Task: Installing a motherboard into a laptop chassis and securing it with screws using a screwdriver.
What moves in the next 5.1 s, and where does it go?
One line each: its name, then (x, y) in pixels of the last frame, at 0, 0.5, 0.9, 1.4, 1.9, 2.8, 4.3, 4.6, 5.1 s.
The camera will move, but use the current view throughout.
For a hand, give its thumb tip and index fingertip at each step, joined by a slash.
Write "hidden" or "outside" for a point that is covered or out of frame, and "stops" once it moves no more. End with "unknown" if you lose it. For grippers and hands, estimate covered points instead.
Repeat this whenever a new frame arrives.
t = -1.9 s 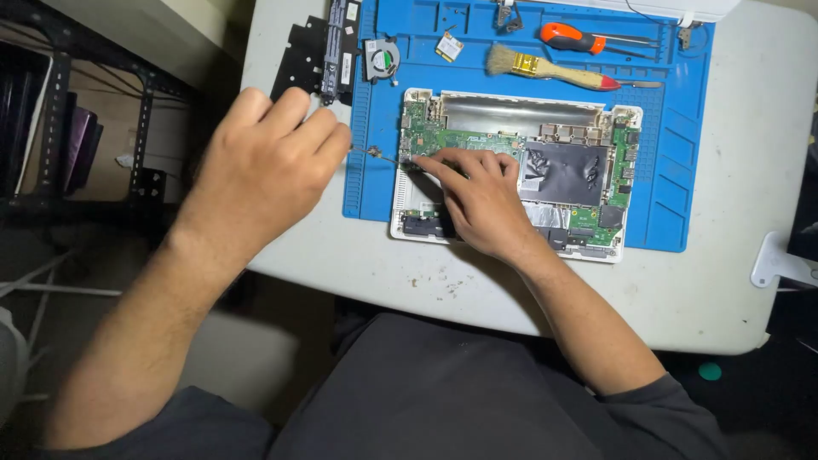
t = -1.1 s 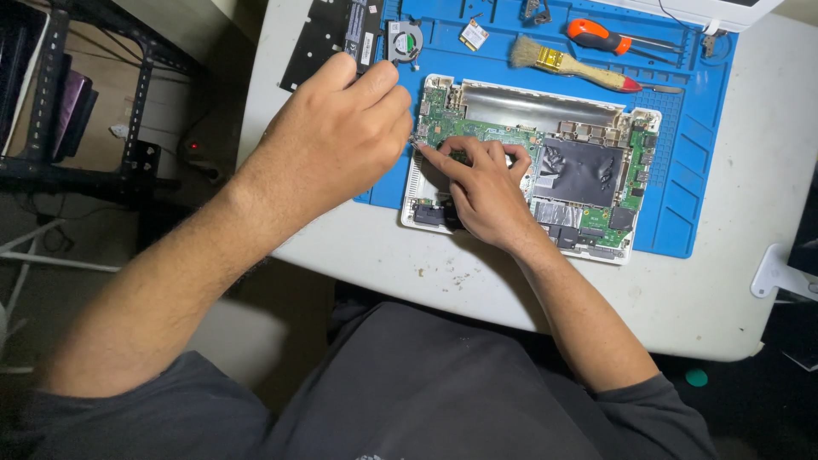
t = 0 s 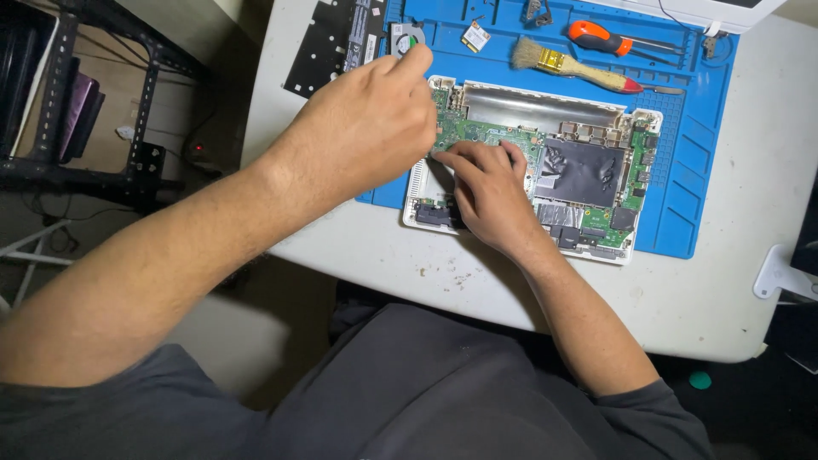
black precision screwdriver with blue cap: hidden hidden hidden hidden hidden (419, 136) (413, 119) (390, 119) (415, 148)
left hand: (391, 89)/(379, 140) (430, 151)/(387, 144) (402, 109)/(390, 139) (404, 112)/(390, 141) (409, 112)/(401, 141) (384, 96)/(365, 132) (373, 101)/(361, 122) (372, 124)/(365, 130) (400, 150)/(403, 166)
right hand: (466, 181)/(437, 157) (459, 187)/(430, 157) (459, 190)/(428, 157) (455, 181)/(437, 153) (453, 183)/(437, 153) (449, 185)/(439, 158) (446, 185)/(435, 156) (447, 184)/(425, 155) (451, 178)/(451, 159)

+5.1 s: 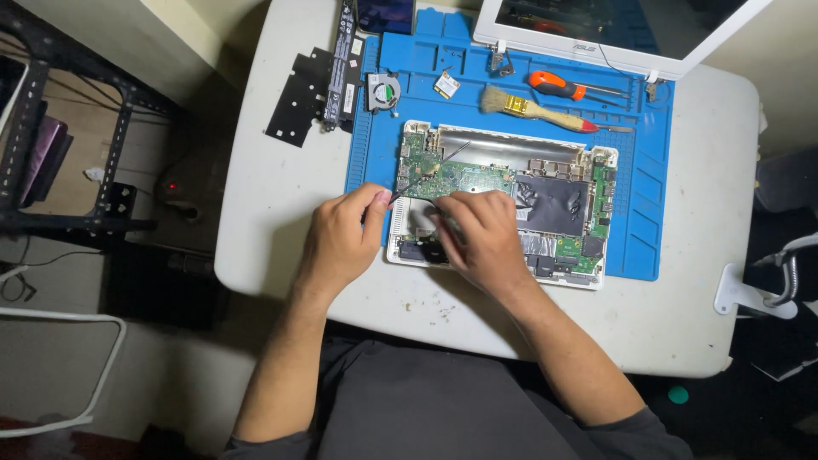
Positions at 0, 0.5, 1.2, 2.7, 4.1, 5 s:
black precision screwdriver with blue cap: (399, 193) (432, 214) (437, 224) (462, 147) (567, 107) (585, 136)
left hand: (385, 196)/(387, 209) (415, 213)/(417, 230) (405, 224)/(414, 242) (489, 147)/(479, 148) (587, 121)/(563, 116) (569, 152)/(606, 128)
right hand: (434, 219)/(433, 201) (472, 203)/(466, 207) (522, 183)/(522, 183) (508, 171)/(500, 160) (517, 172)/(522, 168) (561, 166)/(548, 153)

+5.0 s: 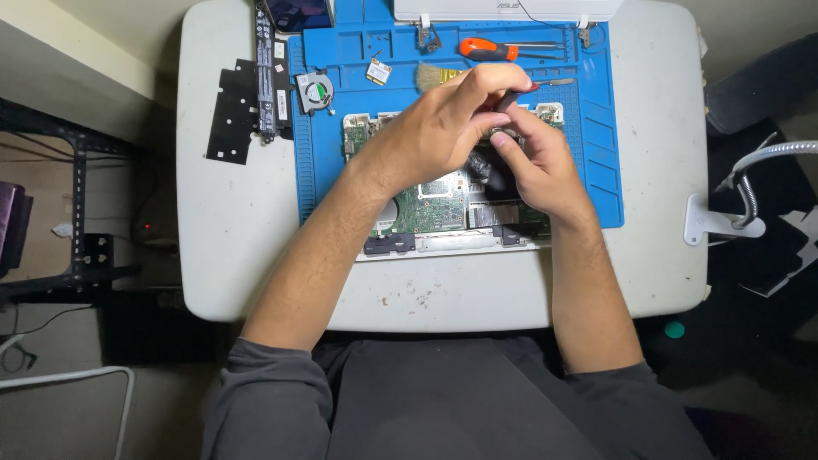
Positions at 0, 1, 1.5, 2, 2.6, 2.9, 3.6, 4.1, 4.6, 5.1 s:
black precision screwdriver with blue cap: (506, 100) (509, 108) (505, 110) (502, 112) (500, 109) (422, 113) (301, 145) (247, 182) (318, 149) (285, 116)
left hand: (497, 119)/(521, 88) (502, 113)/(521, 98) (499, 114)/(511, 102) (519, 126)/(515, 98) (499, 113)/(511, 90) (427, 98)/(388, 64) (251, 127)/(225, 130) (171, 167)/(226, 169) (245, 99)/(281, 123) (266, 127)/(307, 127)
right hand: (498, 133)/(483, 123) (483, 126)/(494, 91) (484, 125)/(518, 86) (478, 118)/(520, 97) (478, 119)/(516, 109) (463, 185)/(459, 134) (465, 205)/(479, 148) (463, 202)/(460, 142) stops

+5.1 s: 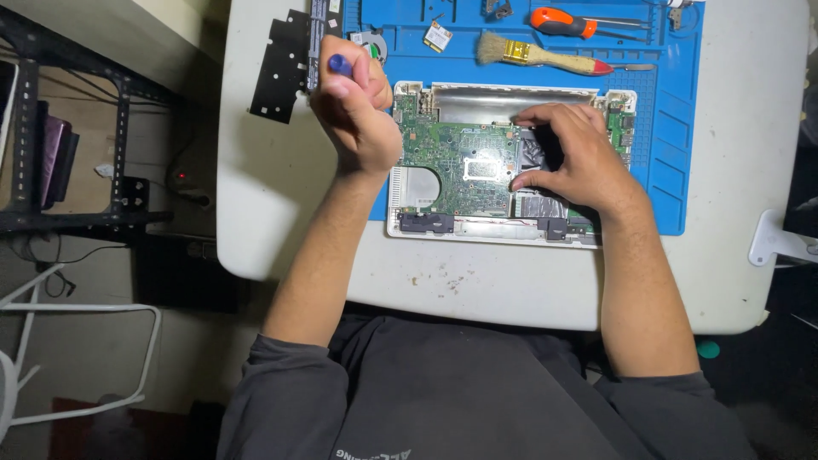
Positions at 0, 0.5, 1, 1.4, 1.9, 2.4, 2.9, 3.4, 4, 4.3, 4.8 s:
black precision screwdriver with blue cap: (348, 74) (355, 75) (361, 75) (337, 97) (380, 151) (393, 149) (398, 146) (404, 146) (361, 140) (385, 159) (408, 170)
left hand: (329, 83)/(367, 89) (373, 76)/(392, 109) (359, 36)/(345, 97) (289, 67)/(335, 109) (315, 110)/(342, 134) (350, 108)/(375, 132) (353, 103)/(380, 119) (368, 118)/(360, 164) (216, 108)/(278, 135) (281, 160)/(299, 159) (312, 172)/(330, 173)
right hand: (513, 193)/(519, 123) (512, 194)/(521, 123) (511, 198)/(518, 124) (512, 196)/(519, 123) (512, 197)/(521, 123) (513, 196)/(521, 124) (512, 196)/(521, 121) (511, 193)/(521, 119) (517, 193)/(522, 121) (487, 183)/(499, 154) (462, 176)/(456, 177)

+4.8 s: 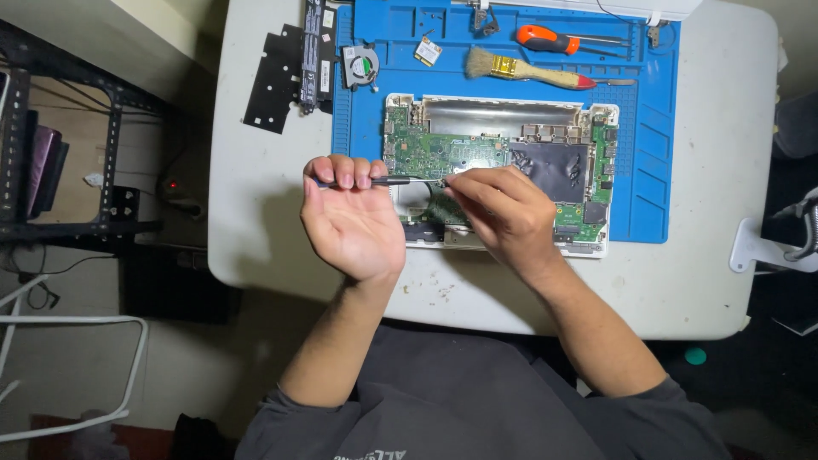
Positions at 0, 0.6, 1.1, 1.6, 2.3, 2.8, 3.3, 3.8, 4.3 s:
black precision screwdriver with blue cap: (399, 180) (383, 188) (371, 197) (398, 206) (424, 195) (473, 126) (481, 124) (476, 128) (480, 136)
left hand: (305, 182)/(323, 183) (293, 187)/(310, 196) (246, 207)/(271, 210) (273, 219)/(298, 219) (322, 232)/(329, 216) (499, 123)/(484, 125) (512, 123)/(490, 133) (512, 137)/(486, 138) (520, 146)/(492, 147)
right hand: (452, 187)/(446, 187) (481, 184)/(487, 182) (494, 207)/(515, 183) (499, 214)/(521, 177) (507, 197)/(520, 167) (497, 193)/(508, 158) (476, 193)/(486, 158) (467, 182)/(478, 147) (478, 179)/(478, 158)

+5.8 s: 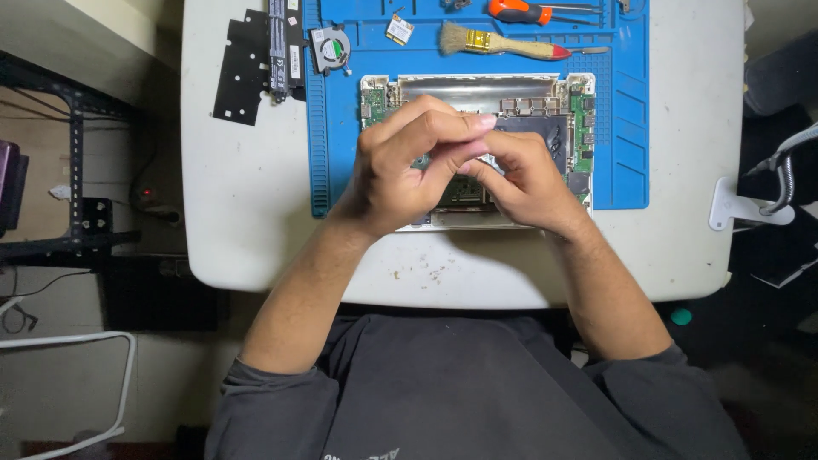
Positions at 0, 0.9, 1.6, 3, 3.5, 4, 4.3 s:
black precision screwdriver with blue cap: hidden hidden hidden (383, 176) (397, 189) (393, 202) (391, 201)
left hand: (484, 143)/(489, 124) (483, 158)/(503, 140) (486, 158)/(505, 154) (368, 160)/(295, 135) (389, 180)/(311, 154) (380, 204)/(299, 187) (375, 204)/(295, 187)
right hand: (456, 160)/(458, 168) (462, 166)/(468, 169) (451, 159)/(470, 163) (436, 196)/(433, 187) (437, 198)/(438, 193) (443, 202)/(448, 196) (441, 202)/(444, 198)

